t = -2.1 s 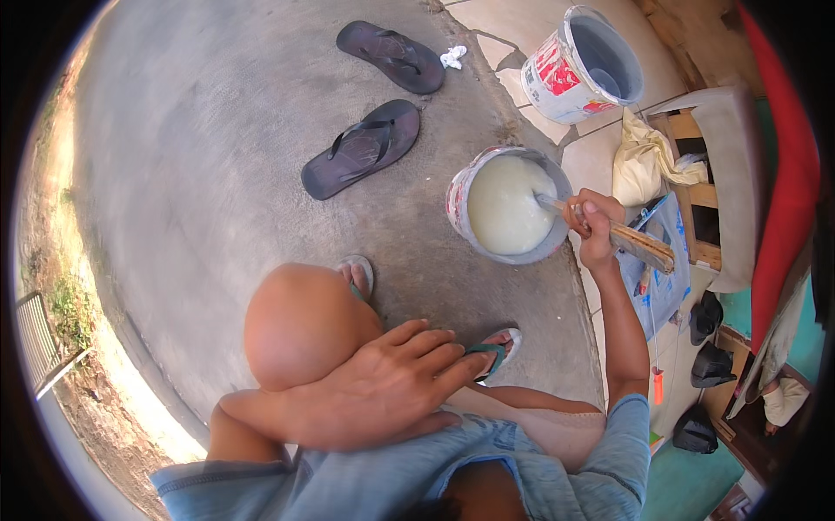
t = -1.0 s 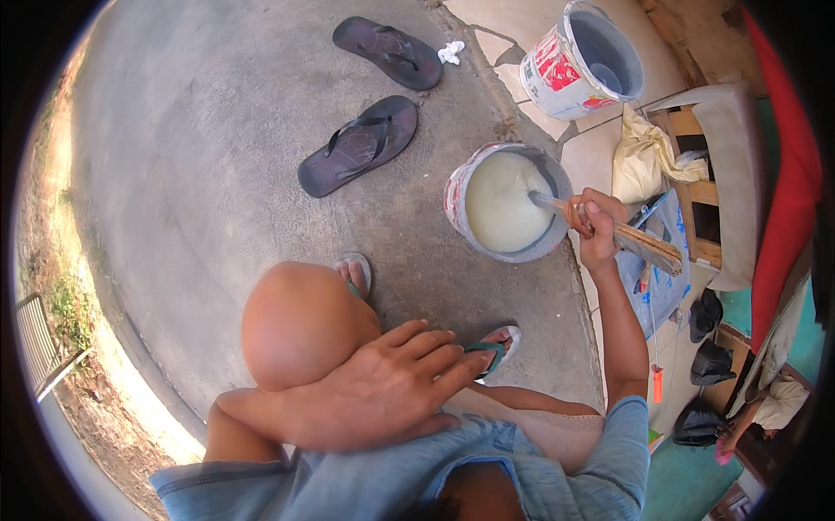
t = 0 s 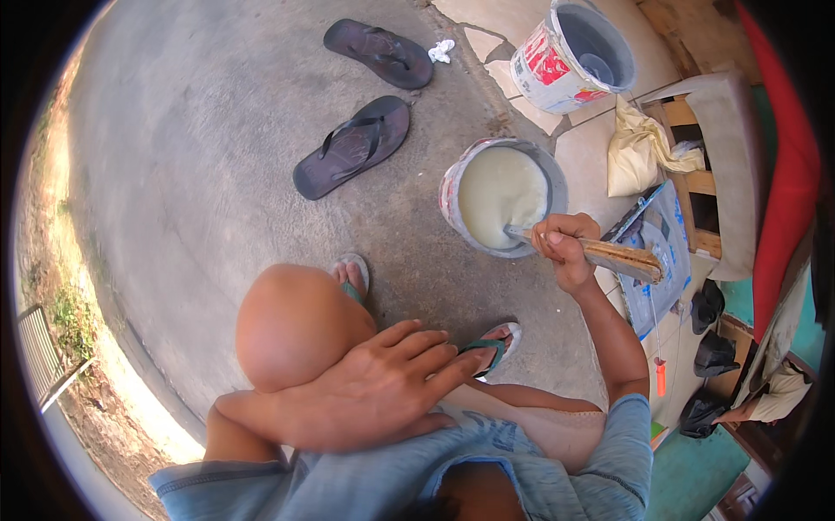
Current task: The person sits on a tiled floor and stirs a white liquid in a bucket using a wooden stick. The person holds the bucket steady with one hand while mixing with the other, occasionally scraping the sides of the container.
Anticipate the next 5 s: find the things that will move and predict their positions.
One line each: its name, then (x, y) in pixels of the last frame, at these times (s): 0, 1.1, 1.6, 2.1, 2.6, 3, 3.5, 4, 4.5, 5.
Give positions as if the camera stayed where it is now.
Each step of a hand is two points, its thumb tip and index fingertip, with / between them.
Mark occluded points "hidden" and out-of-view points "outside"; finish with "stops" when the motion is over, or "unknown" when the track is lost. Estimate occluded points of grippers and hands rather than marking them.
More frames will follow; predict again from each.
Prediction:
wooden stirring stick: (583, 249) (530, 211) (481, 259) (533, 170) (524, 177) (516, 194) (535, 181) (537, 192) (528, 202) (536, 208)
left hand: (446, 421)/(479, 358) (445, 418)/(476, 355) (506, 357)/(486, 216) (628, 133)/(582, 184) (614, 138)/(559, 192) (611, 151)/(558, 208) (625, 143)/(574, 196) (625, 145)/(582, 203) (621, 170)/(569, 221) (629, 179)/(573, 225)
right hand: (549, 232)/(563, 252) (492, 190)/(514, 207) (451, 260)/(456, 262) (489, 156)/(488, 155) (461, 156)/(464, 161) (456, 176)/(452, 174) (490, 165)/(488, 164) (484, 184)/(479, 183) (470, 178)/(465, 177) (495, 181)/(495, 177)

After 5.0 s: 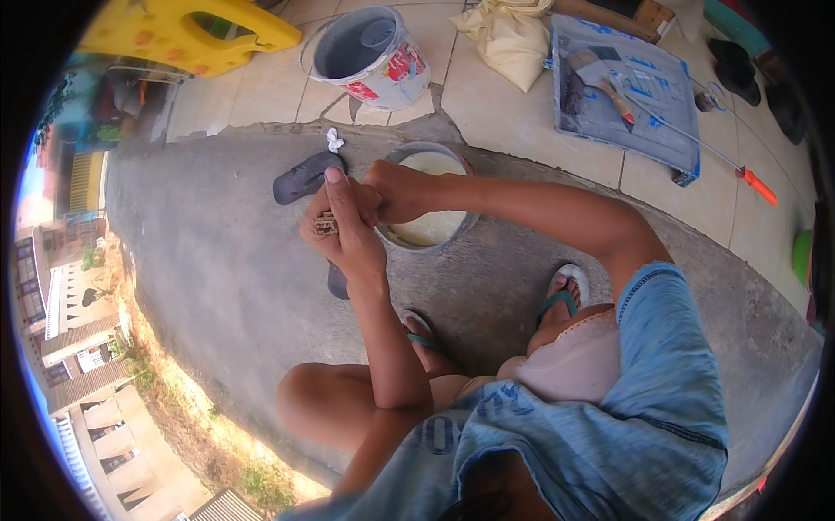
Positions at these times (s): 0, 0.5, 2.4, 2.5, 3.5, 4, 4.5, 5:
wooden stirring stick: (369, 218) (358, 213) (362, 216) (364, 216) (364, 211) (358, 220) (354, 197) (427, 227)
left hand: (326, 169)/(357, 220) (303, 164)/(333, 211) (323, 165)/(355, 208) (323, 164)/(356, 206) (317, 165)/(352, 204) (312, 174)/(339, 222) (314, 134)/(341, 173) (416, 189)/(432, 220)
right hand: (358, 220)/(368, 211) (355, 229)/(367, 223) (355, 239)/(360, 235) (358, 237)/(363, 233) (364, 223)/(372, 216) (370, 230)/(373, 227) (337, 215)/(343, 212) (416, 257)/(424, 244)

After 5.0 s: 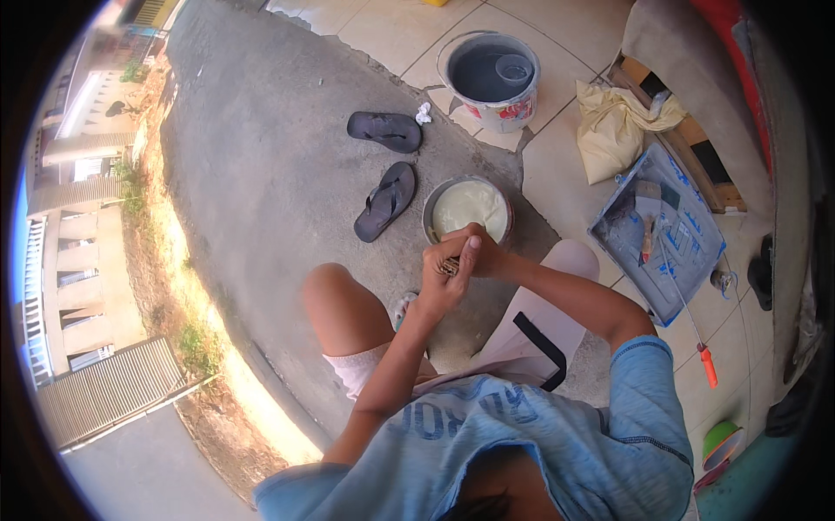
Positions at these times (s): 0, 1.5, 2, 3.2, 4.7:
wooden stirring stick: (462, 253) (471, 263) (477, 244) (468, 216) (454, 225)
left hand: (472, 239)/(469, 259) (491, 287)/(487, 288) (496, 275)/(492, 278) (496, 231)/(490, 238) (480, 229)/(477, 240)
right hand: (442, 261)/(452, 253) (468, 250)/(482, 260) (472, 230)/(486, 237) (460, 204)/(473, 200) (436, 225)/(447, 208)

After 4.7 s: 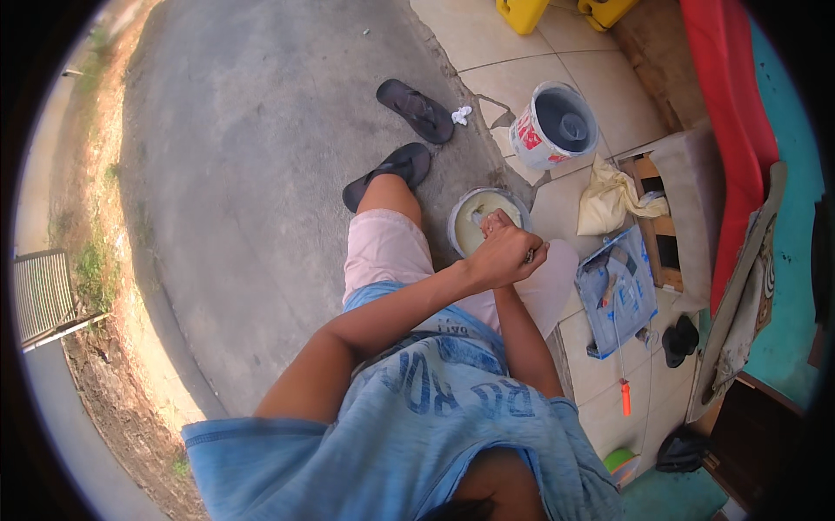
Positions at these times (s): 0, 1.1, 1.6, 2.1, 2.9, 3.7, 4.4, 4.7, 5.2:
wooden stirring stick: (502, 236) (511, 267) (501, 256) (519, 280) (518, 288) (519, 272) (556, 264) (536, 249) (537, 258)
left hand: (545, 250)/(529, 256) (551, 277)/(535, 281) (543, 273)/(529, 277) (561, 307)/(551, 306) (558, 335)/(582, 311) (455, 217)/(443, 206) (465, 234)/(460, 216) stops
right hand: (472, 229)/(487, 217) (492, 252)/(508, 233) (475, 250)/(492, 226) (543, 286)/(563, 267) (569, 311)/(570, 306) (520, 280)/(512, 256) (541, 263)/(541, 262) (528, 249)/(520, 242) (527, 257)/(524, 255)

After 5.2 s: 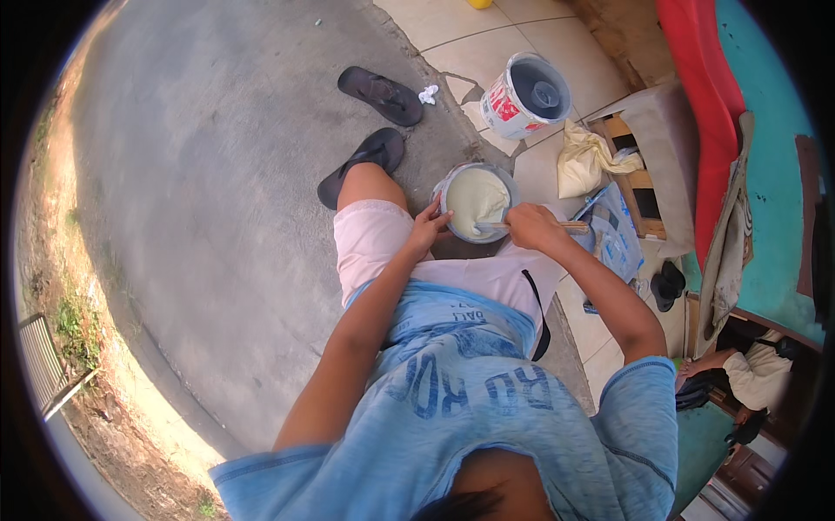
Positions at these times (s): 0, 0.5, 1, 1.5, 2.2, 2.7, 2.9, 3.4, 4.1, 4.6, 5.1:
wooden stirring stick: (531, 227) (535, 228) (540, 211) (526, 200) (529, 183) (545, 209) (531, 186) (530, 209) (540, 216) (539, 199) (531, 196)
right hand: (521, 227)/(518, 225) (521, 228)/(521, 225) (530, 211)/(527, 209) (516, 204)/(512, 203) (521, 191)/(512, 187) (537, 210)/(530, 208) (524, 193)/(514, 190) (519, 211)/(512, 209) (527, 217)/(524, 214) (530, 198)/(527, 199) (520, 198)/(516, 195)

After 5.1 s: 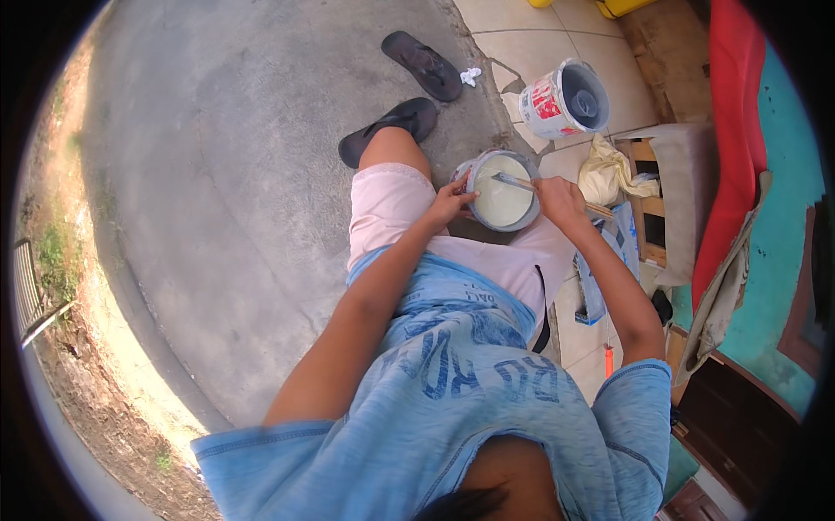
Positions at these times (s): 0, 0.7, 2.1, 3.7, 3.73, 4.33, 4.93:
wooden stirring stick: (555, 195) (561, 202) (548, 228) (553, 224) (553, 221) (557, 172) (551, 214)
right hand: (543, 195)/(539, 191) (547, 199)/(545, 194) (541, 224)/(535, 221) (545, 223)/(543, 224) (546, 221)/(545, 223) (549, 174)/(545, 173) (539, 214)/(535, 208)

